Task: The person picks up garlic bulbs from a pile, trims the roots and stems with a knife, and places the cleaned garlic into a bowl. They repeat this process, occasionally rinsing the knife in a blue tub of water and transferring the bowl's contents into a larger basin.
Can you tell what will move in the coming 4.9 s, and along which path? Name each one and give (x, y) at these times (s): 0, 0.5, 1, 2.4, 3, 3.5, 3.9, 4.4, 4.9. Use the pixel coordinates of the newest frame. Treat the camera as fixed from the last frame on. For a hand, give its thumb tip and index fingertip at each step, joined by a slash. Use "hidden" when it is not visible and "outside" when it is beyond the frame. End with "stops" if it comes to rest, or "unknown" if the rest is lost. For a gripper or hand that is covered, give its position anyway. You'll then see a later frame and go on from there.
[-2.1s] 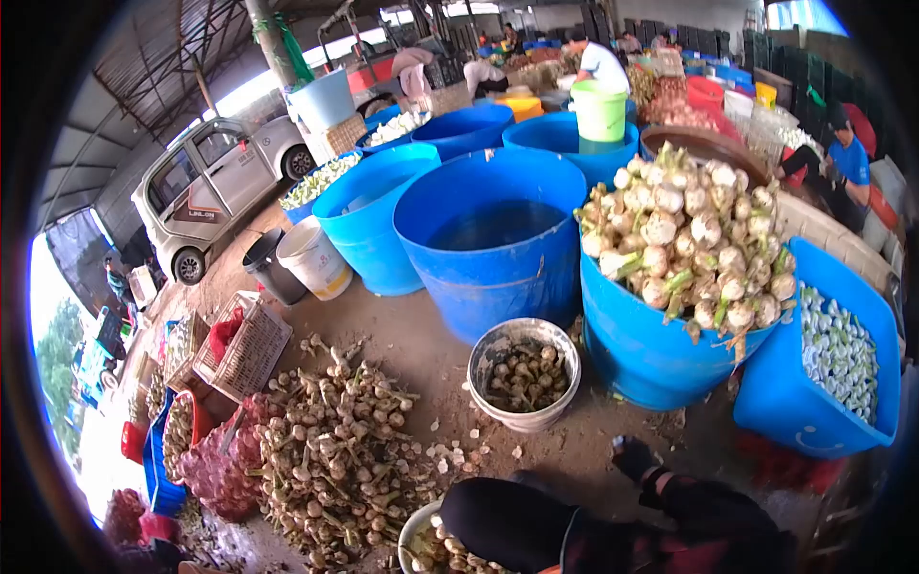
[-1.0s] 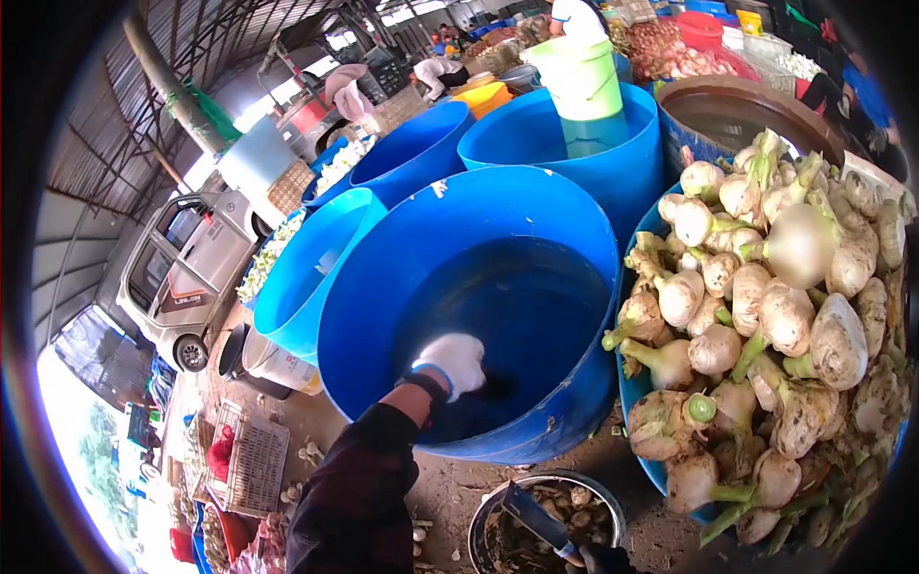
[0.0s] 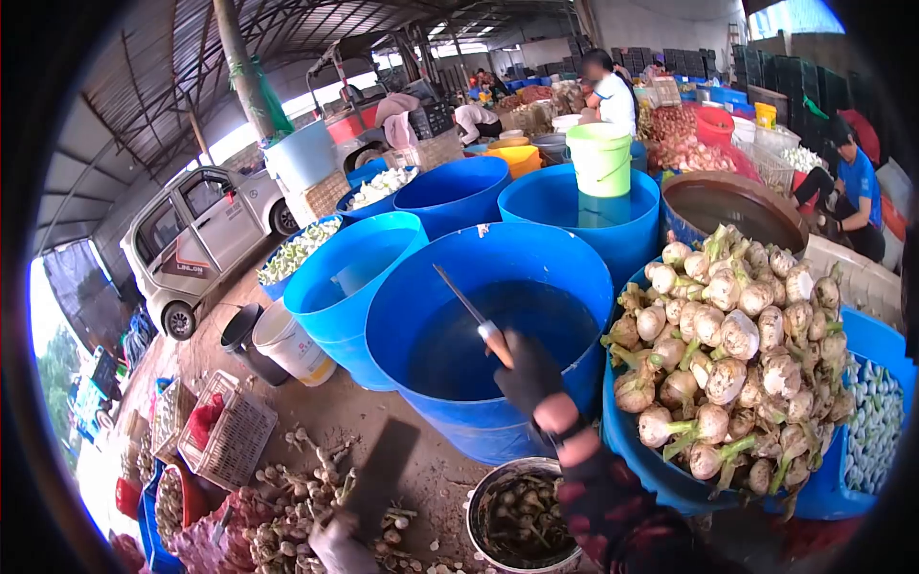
small steel cleaver: (468, 309) (456, 336) (441, 373) outside outside (586, 570) outside outside outside
gray rectangular whetstone: (379, 476) (421, 546) (368, 573) outside outside outside outside outside outside
left hand: (349, 521)/(348, 515) outside outside outside outside outside outside outside outside
right hand: (501, 363)/(500, 350) (507, 376)/(510, 373) (478, 450)/(475, 427) outside outside outside outside outside outside

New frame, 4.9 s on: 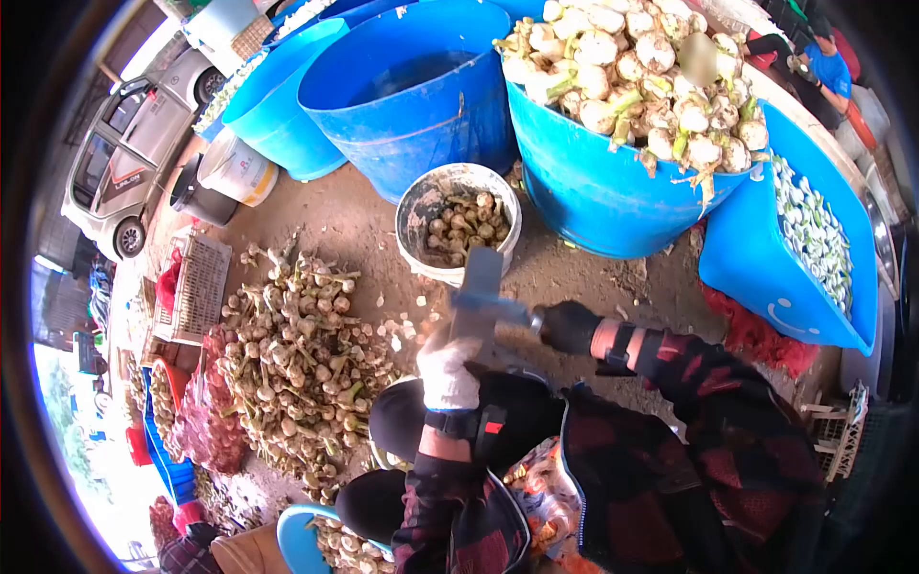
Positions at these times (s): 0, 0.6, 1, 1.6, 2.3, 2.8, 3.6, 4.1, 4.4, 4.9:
small steel cleaver: (495, 309) (475, 318) (510, 274) (493, 329) (494, 276) (509, 274) (498, 278) (501, 271) (496, 287) (502, 276)
gray rectangular whetstone: (475, 294) (486, 297) (493, 310) (481, 296) (489, 307) (481, 301) stops
right hand: (544, 332)/(538, 320) (526, 328)/(518, 317) (551, 307)/(541, 297) (546, 342)/(539, 332) (535, 304)/(532, 292) (551, 303)/(546, 293) (526, 326)/(532, 321) (537, 302)/(539, 297) (538, 317)/(538, 311) (541, 300)/(544, 290)

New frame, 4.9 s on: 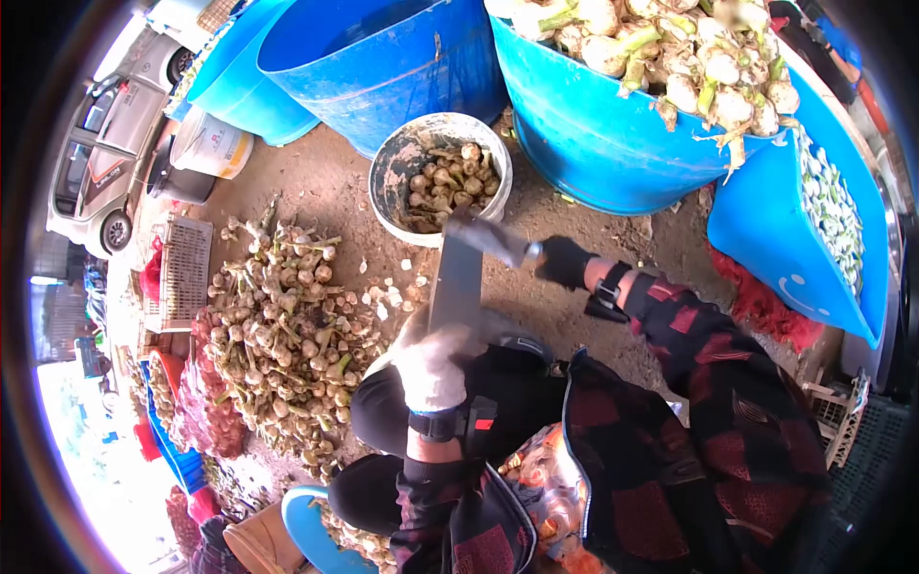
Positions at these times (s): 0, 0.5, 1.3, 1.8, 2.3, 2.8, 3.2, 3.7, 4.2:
small steel cleaver: (491, 238) (478, 224) (494, 228) (482, 241) (475, 281) (468, 282) (480, 234) (479, 273) (489, 257)
gray rectangular whetstone: (457, 281) (471, 285) (462, 280) (465, 284) (461, 281) (453, 278) (462, 288) (458, 286) (413, 303)
left hand: (455, 331)/(451, 301) (466, 338)/(464, 310) (457, 334)/(457, 309) (457, 337)/(457, 306) (454, 335)/(455, 309) (450, 333)/(449, 308) (456, 335)/(454, 309) (462, 348)/(471, 340) (433, 342)/(424, 315)
right hand: (536, 266)/(539, 254) (518, 257)/(523, 251) (534, 270)/(540, 267) (522, 282)/(526, 276) (525, 299)/(530, 295) (518, 309)/(522, 303) (521, 263)/(523, 256) (527, 307)/(524, 290) (517, 280)/(516, 274)

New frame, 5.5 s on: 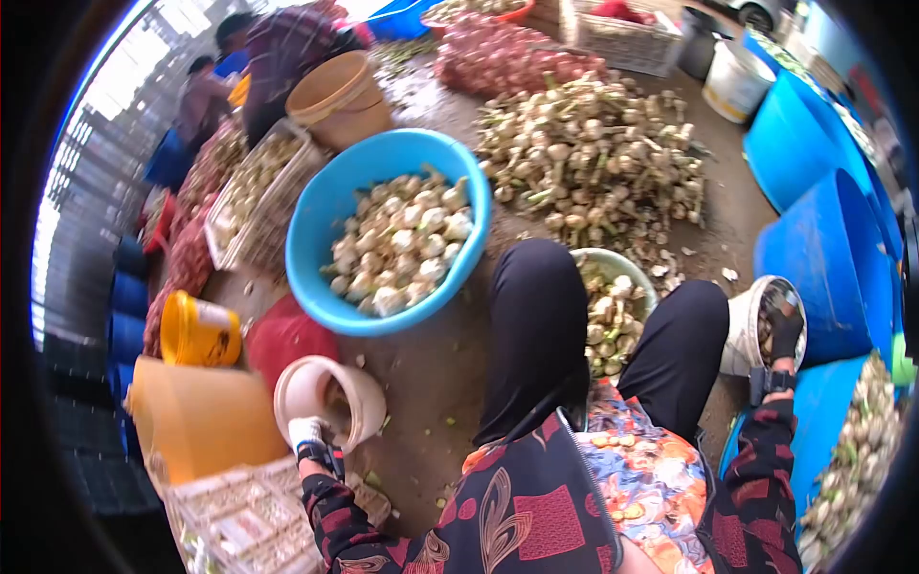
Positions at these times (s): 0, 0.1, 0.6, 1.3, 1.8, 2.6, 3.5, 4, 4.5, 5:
small steel cleaver: hidden hidden (794, 243) (659, 173) (633, 197) (600, 212) (602, 224) (617, 222) (628, 221) (603, 213)
garlic bulb with long stalk: hidden hidden hidden (580, 216) (580, 205) (593, 214) (595, 177) (597, 191) (586, 245) (586, 245)
dirt-speckled garlic bulb: hidden hidden hidden hidden hidden (592, 173) hidden hidden (561, 215) (593, 191)
left hand: (328, 423)/(328, 426) (338, 419)/(336, 422) (300, 345)/(303, 349) (590, 218)/(575, 210) (592, 203)/(590, 190) (615, 214)/(619, 194) (590, 151)/(612, 161) (603, 164)/(609, 168) (567, 224)/(548, 215) (596, 198)/(592, 195)
right hand: (771, 308)/(780, 301) (774, 310)/(781, 302) (772, 285)/(779, 284) (664, 205)/(668, 198) (641, 221)/(643, 213) (627, 222)/(630, 214) (623, 229)/(623, 230) (623, 245)/(624, 244) (631, 244)/(633, 249) (627, 225)/(629, 216)

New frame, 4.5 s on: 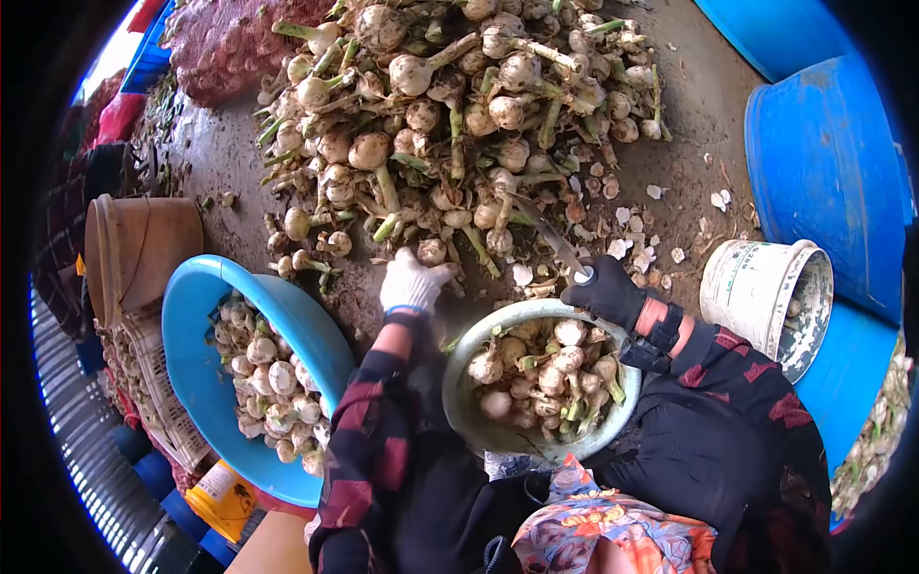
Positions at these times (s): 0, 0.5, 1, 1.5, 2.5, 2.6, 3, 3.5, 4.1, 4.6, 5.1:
small steel cleaver: (550, 237) (495, 303) (508, 327) (555, 226) (560, 229) (535, 253) (585, 221) (601, 210) (501, 322) (557, 249) (576, 203)
dirt-speckled garlic bulb: (431, 253) (455, 260) (500, 296) (482, 254) (472, 290) (474, 286) (554, 360) stops
small garlic bulb with thin stalk: hidden hidden hidden hidden hidden hidden hidden (460, 222) (494, 277) (512, 315) (501, 295)
left hand: (447, 264)/(412, 257) (469, 274)/(461, 243) (528, 346)/(523, 316) (444, 243)/(478, 224) (493, 294)/(491, 288) (491, 289)/(490, 282) (520, 272)/(536, 253) (506, 258)/(487, 224) (523, 302)/(509, 262) (551, 353)/(536, 338) (507, 296)/(507, 280)
right hand: (566, 296)/(572, 292) (551, 306)/(549, 283) (556, 299)/(562, 289) (547, 329)/(562, 309) (572, 315)/(580, 308) (564, 327)/(570, 321) (586, 293)/(592, 289) (596, 288)/(603, 281) (563, 322)/(563, 304) (578, 287)/(581, 277) (562, 299)/(569, 286)

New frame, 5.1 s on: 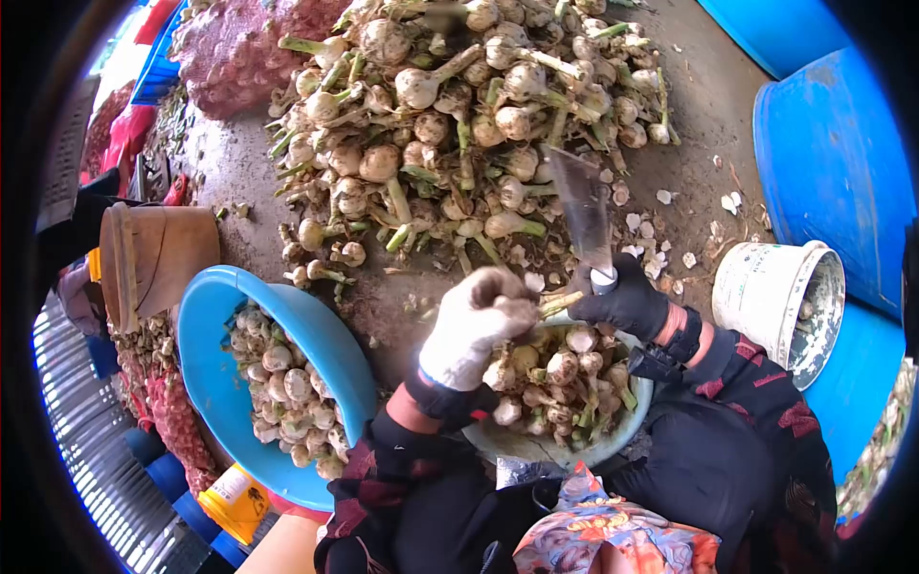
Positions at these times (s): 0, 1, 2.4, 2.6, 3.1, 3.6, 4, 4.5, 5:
small steel cleaver: (583, 212) (563, 236) (575, 219) (558, 235) (582, 216) (560, 236) (527, 280) (502, 350) (589, 236)
large garlic bulb with thick stalk: (379, 162) (362, 158) (497, 315) (504, 280) (489, 323) (515, 404) stops
round white garlic bulb: hidden hidden (420, 213) (420, 213) (420, 213) (404, 218) (441, 239) (505, 305) (521, 322)
left hand: (515, 307)/(516, 290) (382, 180)/(359, 159) (522, 350)/(523, 280) (476, 308)/(500, 240) (484, 315)/(484, 288) (421, 243)/(399, 207) (458, 250)/(429, 218) (514, 313)/(525, 287) (528, 341)/(545, 295)
right hand: (570, 308)/(577, 295) (575, 311)/(584, 303) (581, 289)/(587, 280) (553, 321)/(556, 308) (564, 307)/(572, 298) (570, 305)/(580, 296) (565, 310)/(573, 300) (564, 334)/(565, 317) (586, 284)/(593, 277)

